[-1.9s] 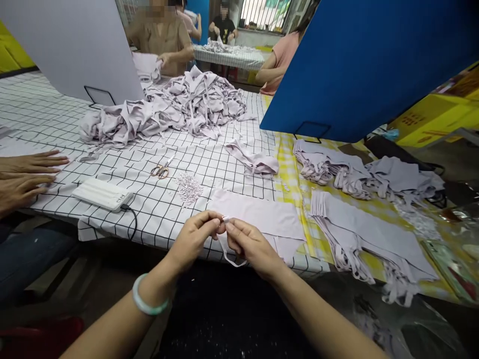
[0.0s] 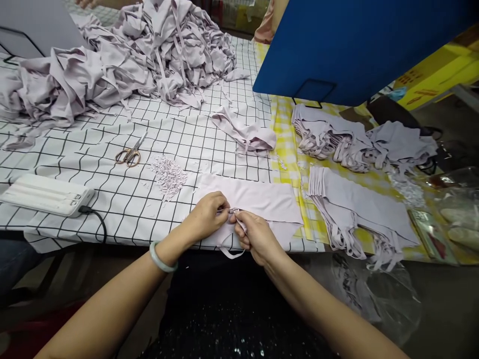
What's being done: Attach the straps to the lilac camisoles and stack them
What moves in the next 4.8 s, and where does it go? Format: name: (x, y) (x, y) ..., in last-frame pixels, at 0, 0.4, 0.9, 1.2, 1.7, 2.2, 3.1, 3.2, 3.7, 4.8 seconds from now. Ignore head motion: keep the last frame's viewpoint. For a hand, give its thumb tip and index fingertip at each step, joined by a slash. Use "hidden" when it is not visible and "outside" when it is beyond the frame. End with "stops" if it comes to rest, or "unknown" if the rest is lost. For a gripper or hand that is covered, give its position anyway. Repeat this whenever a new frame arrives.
lilac camisole: (249, 203) (248, 202) (248, 203) (248, 203) (248, 204) (249, 210) (276, 204) (330, 197) outside (377, 199)
left hand: (226, 209)/(229, 213) (226, 209)/(228, 213) (225, 208)/(227, 213) (226, 209)/(228, 213) (225, 207)/(228, 212) (215, 208)/(218, 196) (214, 174)/(210, 175) (226, 169)/(222, 170) (408, 193)/(382, 186) (347, 190)/(346, 173)
right hand: (236, 215)/(233, 219) (235, 213)/(233, 218) (235, 213)/(234, 219) (235, 213)/(233, 219) (232, 217)/(231, 228) (281, 253)/(271, 246) (304, 185)/(305, 188) (357, 194)/(350, 196) outside (386, 201)/(387, 191)

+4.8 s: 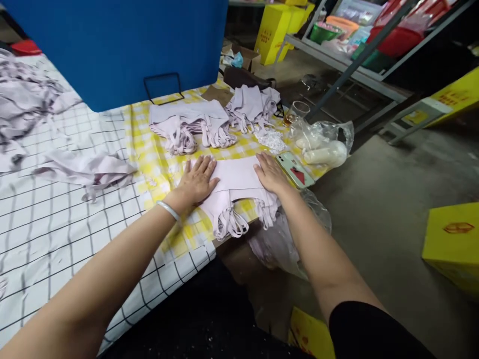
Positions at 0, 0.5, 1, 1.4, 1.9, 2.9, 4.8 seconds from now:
lilac camisole: (237, 179) (224, 183) (238, 189) stops
lilac camisole: (86, 170) (86, 170) (86, 170) (86, 170) (86, 170) (101, 251) hidden
left hand: (219, 180)/(216, 163) (188, 240)/(193, 232) (218, 239)/(216, 241) (221, 238)/(211, 239) (168, 249)/(172, 238) unknown
right hand: (257, 167)/(258, 156) (211, 167)/(206, 156) (209, 181)/(206, 168) (210, 180)/(206, 168) (194, 180)/(191, 169) (31, 277)/(21, 256) outside

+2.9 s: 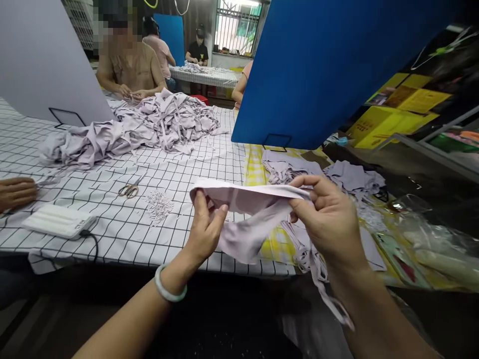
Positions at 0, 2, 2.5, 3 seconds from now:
lilac camisole: (251, 211) hidden (88, 248) (211, 214)
right hand: (287, 198)/(289, 189) (167, 317)/(164, 319) (155, 205)/(150, 206) (243, 227)/(239, 212)

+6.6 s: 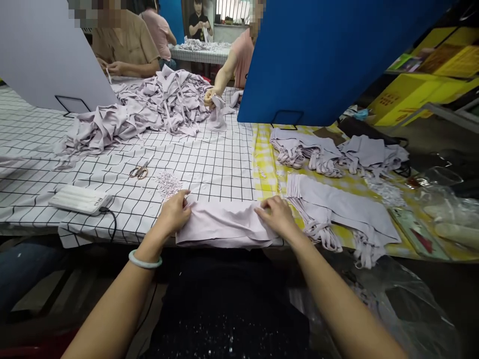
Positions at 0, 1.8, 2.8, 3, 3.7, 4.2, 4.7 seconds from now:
lilac camisole: (226, 222) (231, 210) stops
lilac camisole: (218, 112) (224, 134) (226, 140) (226, 138) (241, 155) (249, 161) (246, 170)
left hand: (189, 207)/(190, 193) (221, 135)/(219, 132) (227, 138)/(225, 137) (225, 138)/(225, 136) (248, 110)/(251, 114) (272, 128)/(279, 123) (268, 206)/(281, 203)
right hand: (260, 208)/(266, 212) (232, 138)/(230, 133) (225, 138)/(225, 139) (225, 136)/(225, 138) (257, 112)/(256, 109) (268, 164)/(269, 155) (270, 254)/(267, 248)

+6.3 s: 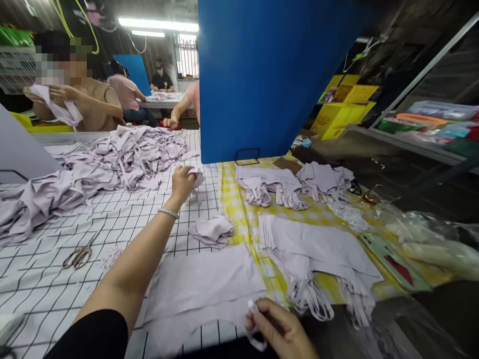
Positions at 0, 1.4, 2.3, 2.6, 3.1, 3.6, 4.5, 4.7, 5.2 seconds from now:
lilac camisole: (204, 292) (206, 293) (204, 281) stops
lilac camisole: (195, 179) (216, 203) stops
left hand: (190, 176)/(193, 170) outside (229, 301)/(234, 299) (226, 292)/(231, 298) stops
right hand: (252, 314)/(250, 332) outside/(256, 356) (237, 301)/(238, 311) (236, 299)/(238, 310) (237, 295)/(238, 302) (237, 290)/(238, 296) (233, 293)/(237, 301) (233, 290)/(238, 299) (232, 294)/(233, 302)

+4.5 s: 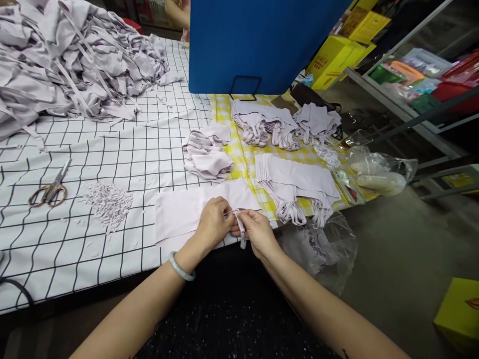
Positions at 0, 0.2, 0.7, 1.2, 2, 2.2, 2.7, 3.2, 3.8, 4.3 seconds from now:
lilac camisole: (201, 209) (201, 210) (201, 210) (203, 212) (214, 224) (209, 224) (195, 240) (201, 234) (205, 229) (207, 221)
left hand: (228, 214)/(230, 218) (228, 214)/(230, 218) (227, 214)/(231, 218) (240, 208)/(243, 191) (171, 270)/(191, 258) (185, 275)/(197, 261) (186, 275)/(196, 263) (178, 270)/(180, 258) (197, 277)/(195, 265) (193, 278)/(198, 281)
right hand: (234, 213)/(237, 218) (234, 211)/(238, 216) (232, 214)/(234, 219) (250, 268)/(252, 252) (178, 291)/(181, 290) (208, 314)/(202, 309) (172, 224)/(174, 227) (171, 287)/(179, 296) (189, 282)/(201, 295) (196, 278)/(207, 299)

